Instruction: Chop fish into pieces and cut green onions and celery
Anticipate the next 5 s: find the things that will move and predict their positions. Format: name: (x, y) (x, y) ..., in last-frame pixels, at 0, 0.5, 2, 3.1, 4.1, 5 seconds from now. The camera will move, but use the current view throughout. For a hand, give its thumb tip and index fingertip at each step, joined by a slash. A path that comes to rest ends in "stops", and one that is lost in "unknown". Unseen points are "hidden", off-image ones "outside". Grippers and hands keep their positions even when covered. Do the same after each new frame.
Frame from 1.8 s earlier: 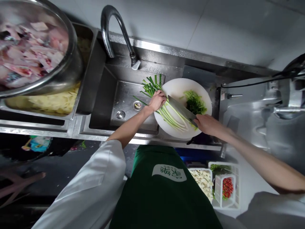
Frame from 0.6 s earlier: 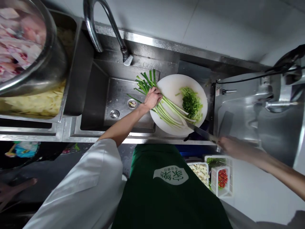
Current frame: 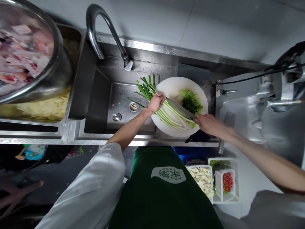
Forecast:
steel cleaver with black handle: (183, 110) (183, 111) (178, 101) (202, 123) (176, 108) (174, 105)
bunch of green onions: (161, 105) (160, 104) (162, 102) (164, 107) (143, 122) (141, 122)
left hand: (140, 99)/(142, 101) (140, 98)/(141, 102) (138, 96)/(140, 98) (141, 101)/(141, 98) (123, 121)/(128, 108) (129, 118)/(130, 112)
right hand: (172, 119)/(174, 121) (174, 119)/(177, 121) (168, 112)/(170, 113) (191, 130)/(192, 133) (158, 123)/(157, 122) (155, 116)/(155, 119)

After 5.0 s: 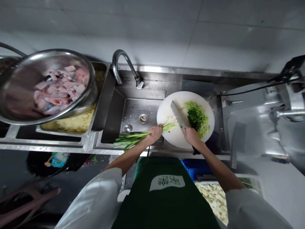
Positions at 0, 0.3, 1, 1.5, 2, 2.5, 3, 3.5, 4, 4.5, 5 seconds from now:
steel cleaver with black handle: (179, 116) (180, 112) (196, 116) (180, 113) (187, 114) (181, 110) (188, 109) (174, 110) (172, 114) (177, 117) (174, 114)
bunch of green onions: (148, 134) (149, 134) (158, 129) (155, 131) (161, 127) (161, 127) (163, 124) (160, 126) (159, 129) (165, 125) (166, 124)
left hand: (136, 130)/(137, 124) (138, 132)/(138, 124) (149, 125)/(149, 121) (149, 125)/(149, 123) (150, 128)/(144, 117) (148, 127)/(147, 120) (153, 123)/(150, 114) (145, 128)/(144, 120) (145, 126)/(145, 120) (146, 131)/(142, 120) (147, 131)/(139, 119)
right hand: (160, 128)/(161, 130) (161, 126)/(162, 127) (176, 130)/(176, 132) (162, 125)/(162, 126) (169, 130)/(170, 131) (164, 127)/(165, 128) (169, 125)/(170, 127) (158, 125)/(159, 127) (157, 126)/(158, 128) (161, 132)/(162, 134) (160, 130)/(161, 131)

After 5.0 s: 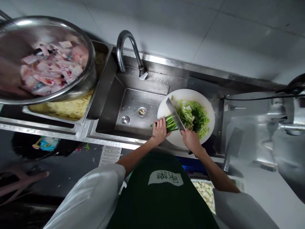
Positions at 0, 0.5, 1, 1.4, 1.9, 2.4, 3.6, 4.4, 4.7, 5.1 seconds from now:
steel cleaver with black handle: (176, 115) (172, 115) (169, 122) (167, 117) (165, 122) (183, 117) (196, 137) (198, 138) (197, 137) (197, 141)
handful of chopped green onion pieces: hidden hidden hidden hidden hidden hidden (168, 121) (166, 119) (147, 105) (147, 109)
chrome faucet handle: (143, 75) (143, 75) (143, 75) (143, 75) (143, 75) (143, 75) (143, 75) (143, 75) (143, 75) (141, 81)
left hand: (146, 128)/(140, 115) (143, 127)/(142, 117) (145, 129)/(138, 118) (145, 128)/(140, 118) (138, 125)/(134, 117) (151, 128)/(145, 116) (146, 118)/(150, 117) (153, 113)/(150, 110) (133, 95)/(130, 97) unknown
right hand: (159, 130)/(160, 131) (154, 126)/(155, 127) (153, 135)/(154, 135) (151, 129)/(152, 130) (149, 135)/(149, 136) (164, 131)/(164, 131) (173, 145)/(172, 147) (174, 146)/(174, 150) (173, 145)/(174, 149) (173, 149)/(173, 155)

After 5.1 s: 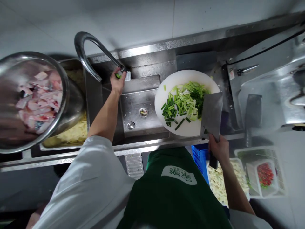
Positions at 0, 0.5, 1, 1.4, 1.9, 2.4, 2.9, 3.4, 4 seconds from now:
steel cleaver with black handle: (212, 118) (209, 121) (211, 118) (215, 117) (213, 120) (218, 123) (222, 123) (222, 121) (216, 115)
handful of chopped green onion pieces: (145, 100) (147, 103) (162, 115) (121, 96) (127, 96) (172, 116) (174, 112) stops
right hand: (186, 134)/(187, 139) (183, 136)/(185, 142) (185, 132)/(186, 138) (187, 133)/(190, 139) (185, 134)/(188, 139) (187, 136)/(189, 141) (190, 136)/(192, 142) (192, 135)/(193, 139) (189, 131)/(191, 135)

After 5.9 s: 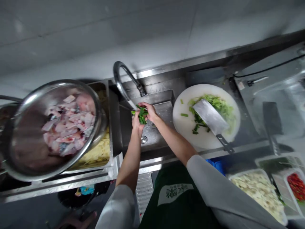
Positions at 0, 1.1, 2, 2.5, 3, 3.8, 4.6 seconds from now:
steel cleaver with black handle: (212, 118) (212, 118) (212, 118) (212, 118) (212, 118) (221, 122) (266, 125)
handful of chopped green onion pieces: (142, 114) (142, 104) (139, 104) (153, 112) (168, 121) (194, 127) (193, 126)
left hand: (118, 106)/(118, 109) (117, 104)/(117, 99) (109, 103)/(113, 99) unknown

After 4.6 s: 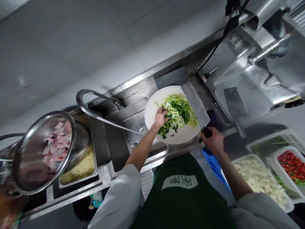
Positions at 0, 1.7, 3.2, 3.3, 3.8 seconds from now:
steel cleaver with black handle: (196, 107) (100, 120) (100, 120) (100, 120) (160, 112)
handful of chopped green onion pieces: (166, 120) (105, 110) (138, 115) (147, 111) (164, 120)
left hand: (146, 116)/(145, 112) (88, 114)/(88, 115) (119, 116)/(121, 117) (127, 115)/(128, 114) (148, 134)/(143, 121)
right hand: (179, 131)/(181, 128) (89, 109)/(88, 112) (116, 115)/(114, 115) (124, 111)/(124, 111) (163, 134)/(165, 130)

